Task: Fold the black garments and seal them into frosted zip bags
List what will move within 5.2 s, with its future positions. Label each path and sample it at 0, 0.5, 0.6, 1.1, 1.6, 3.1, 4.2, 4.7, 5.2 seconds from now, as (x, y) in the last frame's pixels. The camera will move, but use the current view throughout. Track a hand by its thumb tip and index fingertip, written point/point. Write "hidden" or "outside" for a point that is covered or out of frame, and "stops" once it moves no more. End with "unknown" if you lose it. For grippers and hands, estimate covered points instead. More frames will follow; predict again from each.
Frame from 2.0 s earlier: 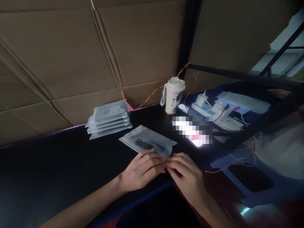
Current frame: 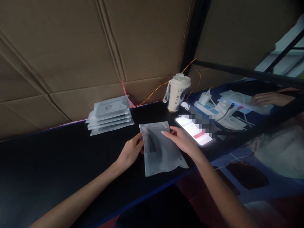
frosted zip bag: (161, 148) (155, 149) (157, 148) (165, 138) (164, 138) (151, 116) stops
black garment: (156, 147) (148, 146) (148, 145) (121, 155) (118, 162) (147, 152) (135, 161) (116, 167) (120, 165)
left hand: (146, 138)/(148, 139) (149, 143)/(140, 133) (150, 143)/(142, 131) (117, 153)/(111, 140) (113, 179)/(112, 159) (155, 163)/(157, 152) (157, 163)/(161, 162) unknown
right hand: (163, 133)/(165, 133) (161, 135)/(165, 127) (162, 135)/(167, 125) (169, 126)/(171, 112) (148, 137)/(156, 123) (167, 144)/(166, 141) (168, 158)/(159, 153) (170, 155)/(165, 151) (165, 143)/(161, 136)

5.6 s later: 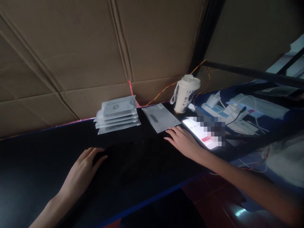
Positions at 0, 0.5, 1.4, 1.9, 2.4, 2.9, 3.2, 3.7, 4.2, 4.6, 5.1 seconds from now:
frosted zip bag: (161, 118) (161, 118) (161, 118) (158, 112) (156, 115) (158, 118) (156, 125) (156, 116) stops
black garment: (135, 158) (134, 145) (144, 177) (146, 170) (146, 170) (146, 170) (146, 170) (146, 170) (146, 170) (145, 169) (141, 167)
left hand: (106, 156)/(105, 152) (101, 138)/(98, 136) (147, 161)/(146, 142) (146, 164)/(145, 143) unknown
right hand: (167, 138)/(166, 133) (164, 125)/(166, 124) (191, 190)/(182, 176) (150, 121)/(154, 119) (157, 123)/(155, 123) (170, 119)/(164, 119) (171, 124)/(165, 126) (169, 120)/(163, 119) (155, 137)/(155, 125) (154, 142)/(156, 128) (159, 176)/(158, 150)

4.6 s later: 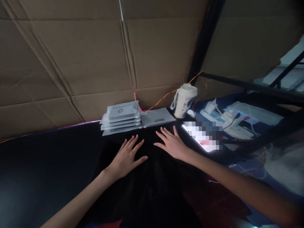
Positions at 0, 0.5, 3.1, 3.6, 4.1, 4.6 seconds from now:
black garment: (146, 168) (143, 166) (138, 160) (137, 157) (137, 153) (131, 154)
left hand: (146, 157)/(144, 140) (146, 192)/(146, 160) (100, 162)/(97, 168) (96, 155)/(93, 158) (102, 146)/(99, 153) unknown
right hand: (155, 144)/(157, 131) (160, 174)/(159, 151) (169, 133)/(171, 134) (172, 130)/(175, 131) (169, 130)/(172, 129) (154, 142)/(155, 137)

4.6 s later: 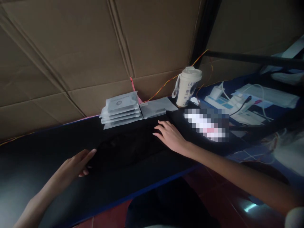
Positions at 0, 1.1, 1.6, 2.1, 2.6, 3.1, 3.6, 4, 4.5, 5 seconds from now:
black garment: (132, 146) (135, 149) (133, 149) (132, 149) (132, 149) (149, 139) (153, 141) (150, 137) (158, 139) (158, 139)

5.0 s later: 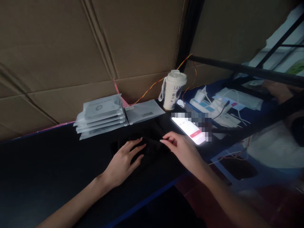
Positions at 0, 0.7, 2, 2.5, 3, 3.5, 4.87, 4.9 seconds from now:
black garment: (143, 149) (141, 152) (127, 156) (129, 161) (134, 159) (130, 157) (134, 163) (134, 162)
left hand: (142, 156)/(148, 146) (148, 172)/(149, 153) (117, 147)/(116, 136) (129, 156)/(138, 149) (126, 160)/(134, 147) (125, 161)/(128, 144) (122, 168)/(136, 156) (122, 168)/(136, 156)
right hand: (163, 140)/(164, 140) (166, 140)/(171, 143) (132, 178)/(120, 175) (131, 185)/(120, 180) (136, 162)/(146, 151) (125, 166)/(134, 142) (145, 167)/(131, 159) (146, 162)/(133, 154)

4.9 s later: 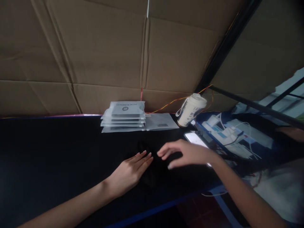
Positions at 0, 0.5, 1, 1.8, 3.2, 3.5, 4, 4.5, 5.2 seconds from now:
frosted zip bag: (161, 122) (159, 122) (162, 134) (157, 144) (160, 151) (161, 152) (164, 149) (166, 154) (170, 161)
black garment: (152, 165) (150, 164) (150, 165) (170, 168) (162, 170) (158, 166) (162, 156) (165, 157) (168, 164)
left hand: (140, 167)/(155, 160) (141, 167)/(155, 160) (135, 166)/(155, 159) (158, 170)/(170, 157) (141, 181)/(165, 164) (144, 176)/(158, 161) (154, 168)/(160, 168) (168, 169)/(167, 167) (150, 147)/(151, 151)
right hand: (168, 166)/(157, 155) (168, 128)/(160, 126) (163, 140)/(161, 142) (161, 159)/(159, 159) (182, 171)/(169, 160) (182, 171)/(167, 161) (158, 160)/(150, 157) (166, 163)/(157, 158) (164, 165)/(158, 159)

